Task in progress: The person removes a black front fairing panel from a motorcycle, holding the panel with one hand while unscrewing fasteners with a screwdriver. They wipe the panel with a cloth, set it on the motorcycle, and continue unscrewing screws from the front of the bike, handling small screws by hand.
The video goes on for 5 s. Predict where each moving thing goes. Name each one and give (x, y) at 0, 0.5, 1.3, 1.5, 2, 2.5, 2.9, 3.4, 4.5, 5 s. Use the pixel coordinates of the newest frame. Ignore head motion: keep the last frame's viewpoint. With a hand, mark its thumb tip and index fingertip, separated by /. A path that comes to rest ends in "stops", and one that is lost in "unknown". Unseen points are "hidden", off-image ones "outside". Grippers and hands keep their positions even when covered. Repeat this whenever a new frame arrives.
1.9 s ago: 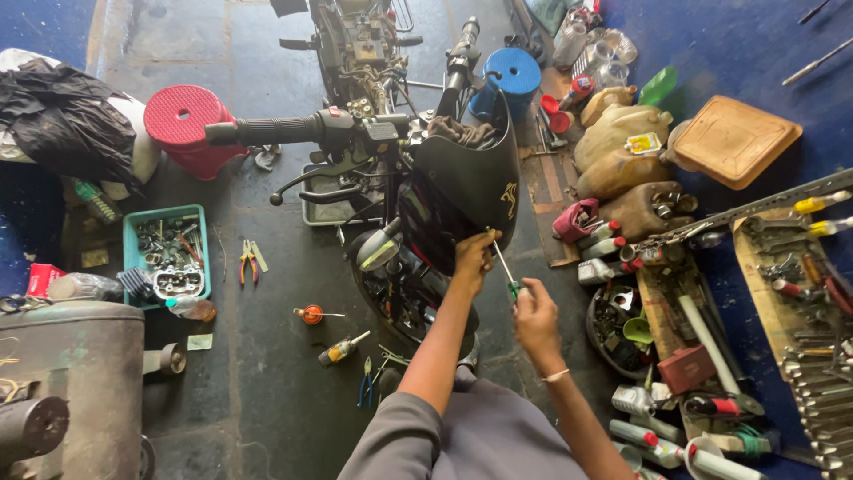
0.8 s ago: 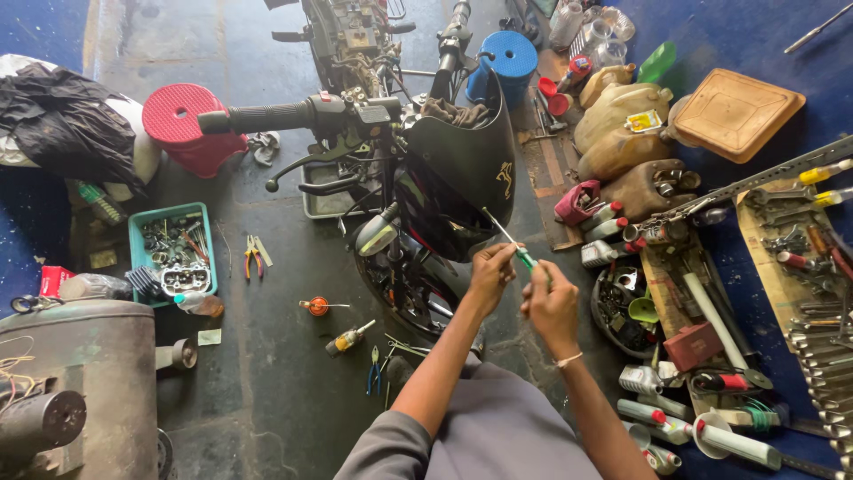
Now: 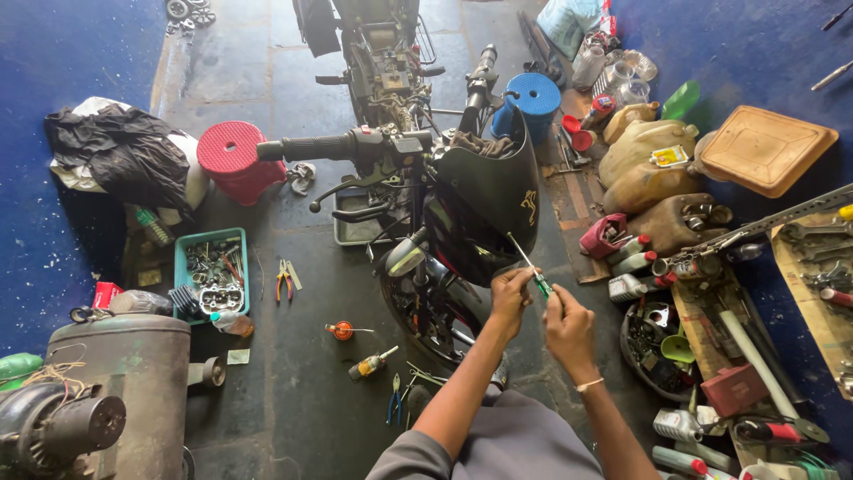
green-handled screwdriver: (534, 271) (530, 276) (530, 274) (531, 276) (532, 275) (580, 295) (557, 297) (531, 321) (541, 328) (532, 316)
handful of small screws: hidden hidden hidden hidden hidden hidden hidden (467, 281) (475, 289) (488, 317)
left hand: (532, 269)/(541, 272) (529, 269)/(536, 274) (525, 265)/(532, 270) (525, 266)/(532, 270) (528, 262)/(534, 267) (501, 305)/(506, 296) (479, 284)/(490, 290) (460, 268)/(465, 251) (448, 268)/(453, 267) (482, 301)/(492, 293)
right hand: (554, 289)/(555, 275) (542, 299)/(541, 287) (539, 298)/(551, 282) (535, 302)/(543, 282) (542, 294)/(550, 277) (568, 326)/(562, 322) (552, 328)/(551, 309) (543, 362)/(541, 332) (536, 369)/(536, 339) (539, 345)/(539, 323)

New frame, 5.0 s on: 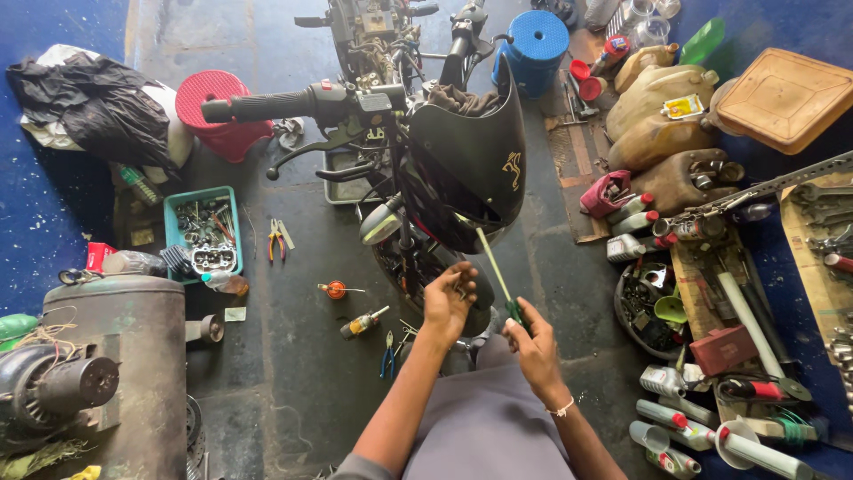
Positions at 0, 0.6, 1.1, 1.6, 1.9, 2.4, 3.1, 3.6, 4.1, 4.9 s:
green-handled screwdriver: (505, 291) (516, 247) (518, 244) (517, 245) (515, 243) (519, 241) (516, 252) (502, 236) (467, 256) (489, 240)
handful of small screws: (461, 291) hidden hidden hidden hidden hidden (463, 249) (467, 256) (469, 264) (481, 271)
left hand: (455, 274)/(466, 266) (493, 206)/(503, 203) (491, 205)/(502, 204) (493, 204)/(502, 205) (490, 204)/(501, 203) (491, 203)/(503, 203) (450, 228)/(466, 222) (428, 236)/(463, 215) (439, 247)/(465, 224) (473, 246)/(481, 230)
right hand: (510, 322)/(512, 297) (520, 270)/(527, 252) (525, 269)/(520, 254) (522, 266)/(519, 262) (519, 273)/(514, 257) (529, 284)/(519, 269) (522, 273)/(521, 255) (493, 266)/(494, 258) (475, 268)/(476, 260) (490, 252)/(493, 247)

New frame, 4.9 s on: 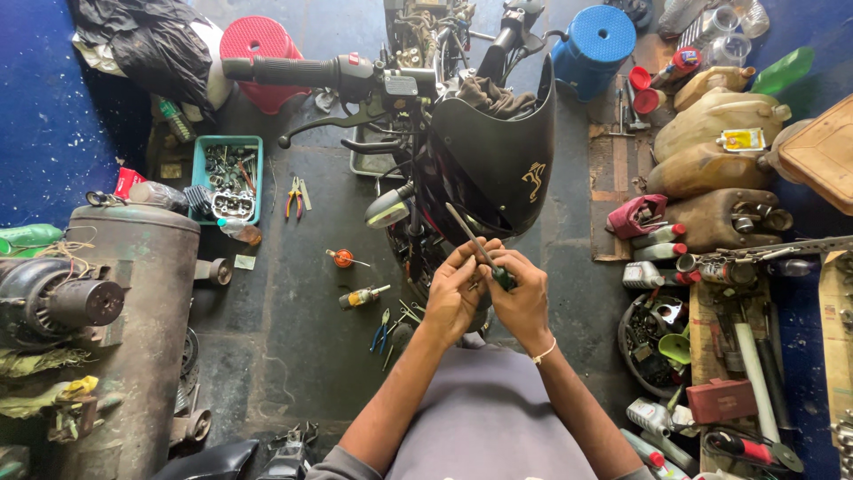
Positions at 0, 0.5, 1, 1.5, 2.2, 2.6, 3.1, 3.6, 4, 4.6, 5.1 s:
green-handled screwdriver: (485, 255) (461, 271) (455, 277) (482, 268) (481, 280) (481, 292) (464, 331) (492, 363) (524, 389) (500, 352) (435, 195)
small metal screw: hidden hidden hidden (477, 276) (436, 232) (429, 233) (420, 273) (446, 305) (465, 321) (464, 259) (444, 138)
left hand: (470, 255)/(483, 240) (455, 250)/(480, 236) (453, 257)/(473, 243) (465, 260)/(472, 260) (426, 236)/(440, 233) (416, 230)/(430, 228) (412, 266)/(424, 265) (436, 301)/(451, 300) (460, 321)/(469, 319) (457, 259)/(460, 264) (432, 150)/(443, 146)
right hand: (483, 268)/(487, 264) (476, 279)/(477, 272) (476, 288)/(475, 280) (486, 277)/(490, 273) (489, 300)/(494, 285) (491, 316)/(495, 300) (471, 353)/(477, 340) (507, 388)/(515, 367) (541, 410)/(555, 413) (501, 388)/(512, 398) (423, 228)/(435, 237)

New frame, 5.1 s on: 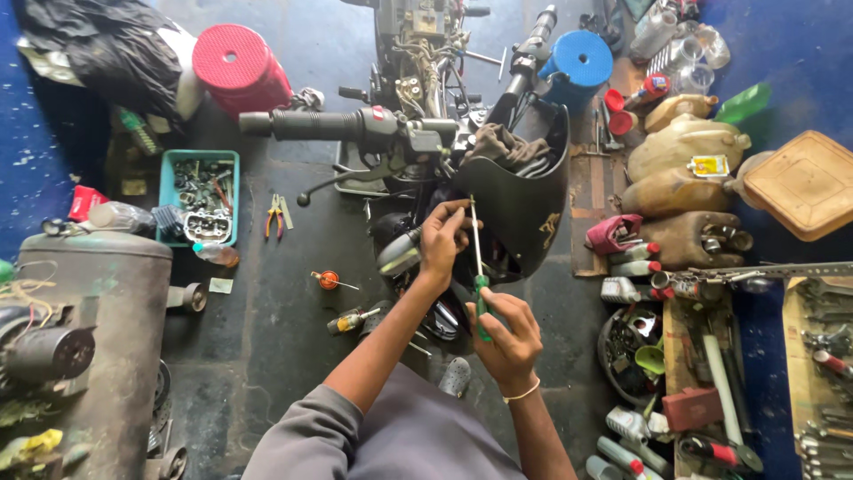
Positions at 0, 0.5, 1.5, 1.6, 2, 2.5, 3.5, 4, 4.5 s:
green-handled screwdriver: (480, 273) (452, 250) (442, 246) (440, 246) (431, 254) (452, 266) (447, 252) (444, 270) (453, 263)
small metal screw: (472, 199) (455, 180) (445, 181) (446, 180) (445, 183) (456, 189) (452, 185) (465, 192) (459, 186)
left hand: (460, 210)/(470, 205) (453, 194)/(450, 186) (466, 179)/(460, 189) (467, 180)/(458, 190) (466, 173)/(455, 178) (465, 176)/(461, 171) (462, 171)/(465, 163) (471, 172)/(467, 173) (471, 173)/(465, 177)
right hand: (468, 306)/(483, 318) (437, 276)/(448, 287) (429, 274)/(429, 286) (430, 277)/(428, 288) (416, 283)/(418, 291) (433, 280)/(443, 300) (431, 282)/(435, 272) (436, 290)/(436, 286) (443, 288)/(453, 279)

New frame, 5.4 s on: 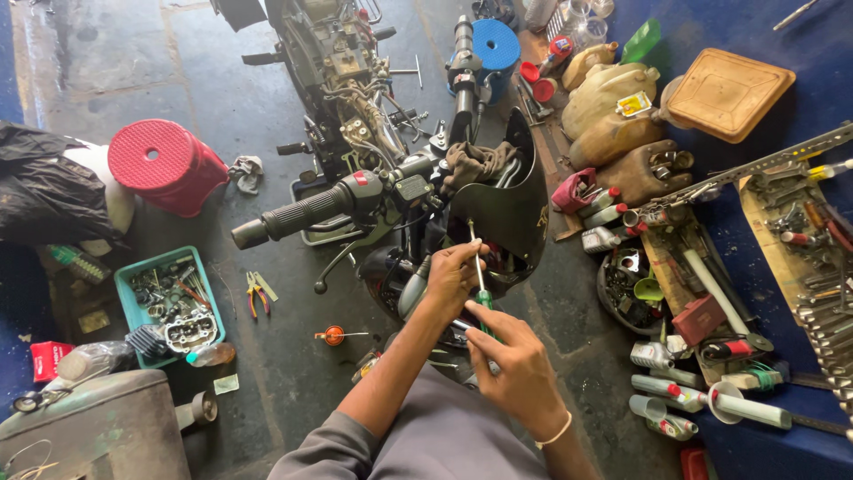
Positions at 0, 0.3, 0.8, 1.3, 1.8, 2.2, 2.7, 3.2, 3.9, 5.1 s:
right hand: (473, 346)/(469, 330) (485, 329)/(489, 323) (510, 326)/(510, 310) (507, 324)/(509, 304) (490, 327)/(498, 303) (483, 322)/(487, 304) (485, 321)/(485, 304) (497, 316)/(493, 304) (489, 326)/(501, 308) (496, 325)/(502, 311)

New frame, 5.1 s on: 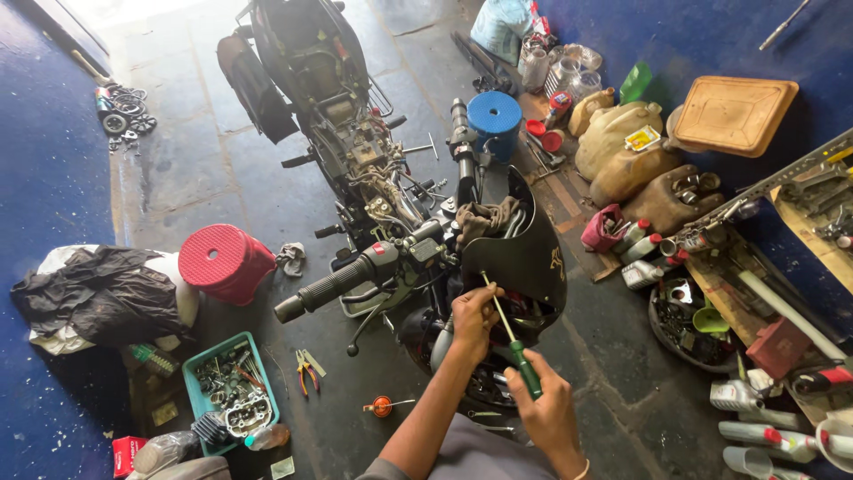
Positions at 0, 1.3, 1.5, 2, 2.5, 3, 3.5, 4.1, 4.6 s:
left hand: (492, 285)/(499, 294) (480, 274)/(493, 271) (481, 271)/(491, 272) (481, 271)/(489, 272) (484, 280)/(498, 286) (482, 278)/(494, 284) (485, 277)/(495, 282) (485, 284)/(502, 293) (489, 283)/(502, 296)
right hand: (516, 367)/(521, 352) (512, 361)/(508, 352) (513, 371)/(516, 357) (509, 381)/(517, 364) (508, 367)/(511, 347) (503, 392)/(505, 373) (515, 373)/(514, 359) (515, 369)/(516, 350) (499, 389)/(509, 364)

